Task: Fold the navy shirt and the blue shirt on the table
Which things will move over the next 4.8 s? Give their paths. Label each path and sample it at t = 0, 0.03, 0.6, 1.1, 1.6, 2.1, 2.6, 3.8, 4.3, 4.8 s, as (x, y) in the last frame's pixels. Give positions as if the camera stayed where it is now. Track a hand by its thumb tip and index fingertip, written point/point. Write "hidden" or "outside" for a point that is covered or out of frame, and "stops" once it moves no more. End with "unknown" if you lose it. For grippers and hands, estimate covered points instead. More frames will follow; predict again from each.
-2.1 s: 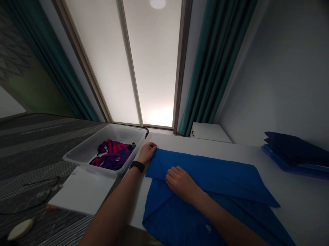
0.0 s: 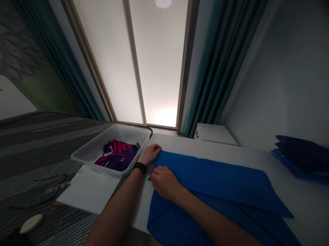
bright blue T-shirt: (215, 200) (215, 200) (214, 198) (213, 200) (213, 203) (211, 200) (204, 192) (201, 186) (204, 185) (205, 186)
left hand: (160, 149)/(161, 150) (160, 149)/(161, 150) (159, 148)/(161, 150) (159, 147)/(160, 149) (176, 160)/(178, 153) (183, 169)/(183, 158) (180, 161)/(180, 152) (285, 203)/(279, 198) (275, 187)/(276, 188) (257, 151)/(253, 150)
right hand: (152, 177)/(152, 180) (153, 176)/(152, 179) (155, 175)/(160, 159) (159, 171)/(162, 157) (192, 173)/(191, 160) (202, 179)/(201, 165) (200, 169)/(199, 157) (273, 165)/(263, 159) (273, 165)/(264, 160) (267, 163)/(258, 157)

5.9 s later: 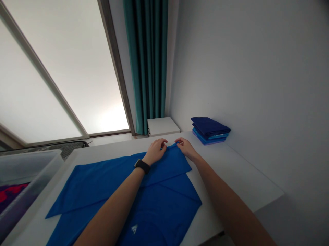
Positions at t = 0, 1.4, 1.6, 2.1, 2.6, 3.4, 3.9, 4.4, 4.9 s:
left hand: (166, 146)/(169, 144) (172, 156)/(169, 147) (172, 155)/(170, 145) (176, 159)/(174, 149) (176, 159)/(174, 148) (175, 158)/(174, 148) (172, 158)/(171, 148) (139, 169)/(140, 156) (116, 177)/(118, 162)
right hand: (178, 145)/(175, 143) (178, 147)/(176, 145) (179, 147)/(176, 144) (178, 148)/(174, 142) (180, 146)/(176, 142) (176, 153)/(174, 145) (176, 153)/(175, 145) (158, 159)/(158, 149) (155, 163)/(157, 152)

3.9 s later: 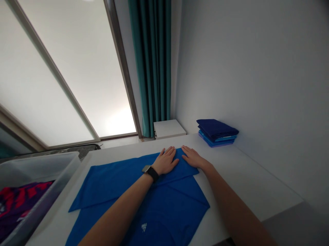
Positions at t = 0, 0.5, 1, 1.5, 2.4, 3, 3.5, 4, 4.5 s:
bright blue T-shirt: (144, 195) (144, 197) (146, 197) (149, 188) stops
left hand: (178, 160)/(177, 150) (148, 170)/(148, 158) (126, 178)/(128, 163) unknown
right hand: (183, 155)/(181, 148) (165, 161)/(165, 151) (162, 165)/(164, 154) (163, 158)/(164, 149) (132, 163)/(135, 153) (157, 156)/(161, 148) (174, 155)/(174, 147) (170, 158)/(171, 148) (157, 170)/(159, 158)

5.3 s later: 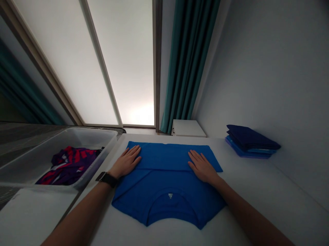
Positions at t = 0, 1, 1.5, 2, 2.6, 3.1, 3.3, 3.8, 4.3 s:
bright blue T-shirt: (170, 177) (170, 177) (171, 178) (170, 177) (172, 169) (172, 157) (172, 156) (171, 154) (171, 163)
left hand: (141, 157)/(141, 148) (141, 144)/(144, 141) (140, 145)/(141, 144) (137, 145)/(136, 145) (138, 137)/(137, 138) (139, 130)/(139, 130) (139, 129)/(138, 128) (134, 129)/(133, 129) (126, 148)/(125, 148)
right hand: (188, 163)/(188, 153) (194, 148)/(190, 144) (196, 147)/(195, 146) (204, 147)/(204, 148) (204, 140)/(203, 141) (205, 133)/(204, 132) (207, 134)/(205, 132) (212, 135)/(212, 133) (219, 154)/(218, 153)

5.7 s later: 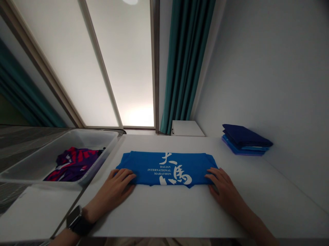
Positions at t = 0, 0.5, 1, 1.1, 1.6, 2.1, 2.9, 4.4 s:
bright blue T-shirt: (169, 169) (169, 169) (168, 171) (168, 170) (168, 171) (169, 171) (168, 171) (171, 151)
left hand: (132, 185)/(137, 179) (151, 184)/(152, 182) (150, 184)/(150, 185) (150, 186)/(150, 187) (154, 168)/(158, 157) (148, 163)/(148, 153) (142, 161)/(141, 152) (140, 137)/(140, 138)
right hand: (211, 184)/(204, 178) (194, 182)/(190, 183) (195, 184)/(190, 188) (195, 185)/(190, 189) (184, 167)/(183, 158) (188, 164)/(190, 154) (194, 162)/(196, 154) (205, 142)/(204, 142)

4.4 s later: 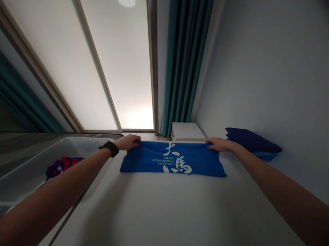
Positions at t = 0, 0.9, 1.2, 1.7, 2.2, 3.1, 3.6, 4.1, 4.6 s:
bright blue T-shirt: (172, 159) (170, 157) (170, 157) (170, 158) (171, 165) (172, 178) (176, 179) (177, 181) (177, 185)
left hand: (138, 145)/(139, 145) (133, 167)/(136, 165) (134, 168)/(136, 166) (133, 168)/(136, 167) (130, 179)/(133, 177) (126, 193)/(130, 191) (125, 195)/(130, 193) (130, 206)/(135, 205) (114, 207)/(123, 204)
right hand: (208, 148)/(208, 148) (214, 168)/(208, 166) (214, 169)/(208, 166) (213, 169)/(208, 166) (219, 178)/(213, 175) (230, 194)/(219, 188) (160, 175)/(156, 168) (151, 181)/(148, 171) (144, 180)/(139, 176)

